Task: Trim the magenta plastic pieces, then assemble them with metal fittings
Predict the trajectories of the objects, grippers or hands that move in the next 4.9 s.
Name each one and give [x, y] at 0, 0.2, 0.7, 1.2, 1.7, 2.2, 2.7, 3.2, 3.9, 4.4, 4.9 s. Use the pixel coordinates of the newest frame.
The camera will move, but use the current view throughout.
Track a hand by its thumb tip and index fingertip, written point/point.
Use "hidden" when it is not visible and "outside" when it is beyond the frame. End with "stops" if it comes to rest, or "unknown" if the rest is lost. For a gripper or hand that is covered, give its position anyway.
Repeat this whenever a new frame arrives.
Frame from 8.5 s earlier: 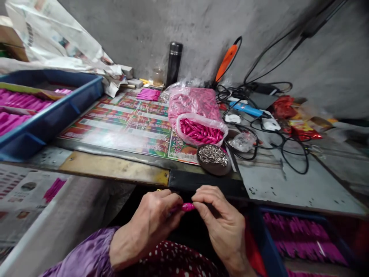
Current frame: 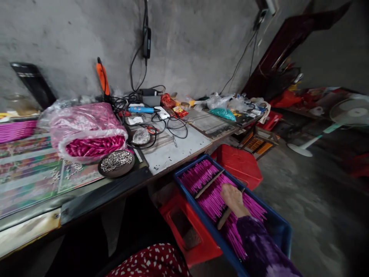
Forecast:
magenta plastic stick: hidden hidden hidden [80, 231] [85, 229] [79, 229] [81, 226] [80, 221] [41, 161] [66, 175] [74, 184]
magenta plastic stick: hidden hidden [212, 183] [143, 202] [91, 229] [84, 228] [86, 226] [84, 220] [47, 161] [70, 175] [78, 183]

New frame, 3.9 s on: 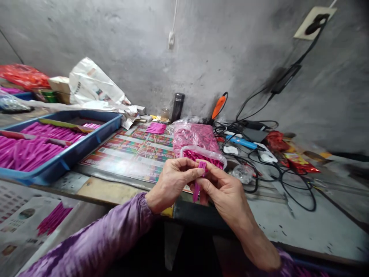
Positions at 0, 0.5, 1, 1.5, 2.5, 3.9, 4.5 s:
magenta plastic stick: [199, 169] [197, 185] [195, 193] [197, 188] [191, 206] [176, 205] [186, 228]
magenta plastic stick: [203, 172] [200, 186] [198, 195] [200, 189] [193, 208] [177, 208] [188, 232]
left hand: [210, 170]/[202, 175] [205, 188]/[199, 189] [201, 197]/[196, 198] [203, 192]/[198, 193] [193, 211]/[194, 213] [178, 206]/[179, 212] [187, 232]/[189, 235]
right hand: [196, 177]/[193, 164] [194, 192]/[194, 177] [192, 201]/[193, 185] [193, 195]/[193, 180] [197, 203]/[196, 205] [214, 165]/[213, 168] [205, 223]/[205, 218]

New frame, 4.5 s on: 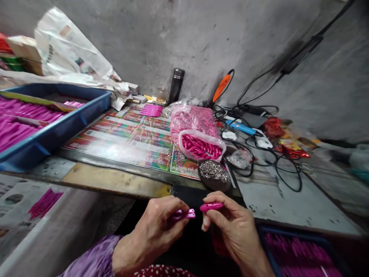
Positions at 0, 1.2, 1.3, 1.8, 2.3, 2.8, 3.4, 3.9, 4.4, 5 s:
magenta plastic stick: [184, 213] [186, 226] [188, 226] [181, 234] [174, 241] [179, 235] [184, 227] [175, 211] [176, 213] [181, 221]
magenta plastic stick: [186, 216] [187, 231] [189, 230] [182, 238] [175, 244] [179, 237] [185, 229] [176, 213] [177, 215] [181, 223]
glossy magenta tapered cap: [212, 207] [202, 223] [201, 224] [194, 228] [189, 240] [189, 242] [194, 227] [186, 210] [188, 213] [191, 220]
left hand: [186, 216]/[187, 219] [183, 228]/[188, 231] [183, 228]/[187, 232] [180, 230]/[184, 234] [179, 241]/[180, 245] [182, 243]/[180, 247] [184, 227]/[187, 228] [176, 208]/[179, 212] [178, 209]/[181, 214] [183, 219]/[183, 224]
right hand: [205, 208]/[205, 203] [196, 218]/[197, 229] [196, 219]/[197, 231] [186, 226]/[187, 235] [187, 241]/[183, 240] [185, 244]/[182, 244] [197, 224]/[194, 218] [222, 188]/[225, 180] [218, 191]/[220, 184] [200, 211]/[202, 219]

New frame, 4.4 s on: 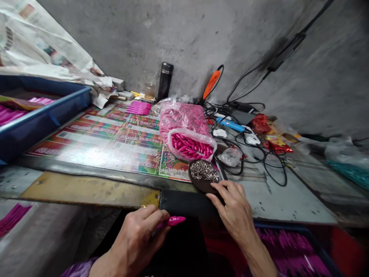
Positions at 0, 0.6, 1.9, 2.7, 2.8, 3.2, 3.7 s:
magenta plastic stick: [164, 222] [169, 231] hidden hidden hidden hidden [167, 225]
magenta plastic stick: [165, 225] [170, 234] hidden hidden hidden hidden [168, 227]
glossy magenta tapered cap: [177, 221] [180, 229] hidden [181, 216] [180, 215] [179, 216] [181, 223]
left hand: [166, 218]/[170, 222] [171, 229]/[173, 234] [174, 233]/[178, 235] [172, 214]/[174, 218] [171, 213]/[172, 218] [169, 214]/[171, 220] [168, 224]/[170, 229]
right hand: [210, 193]/[211, 185] [191, 218]/[192, 228] [183, 231]/[180, 239] [203, 186]/[204, 178] [200, 185]/[203, 177] [200, 186]/[202, 182] [196, 208]/[194, 214]

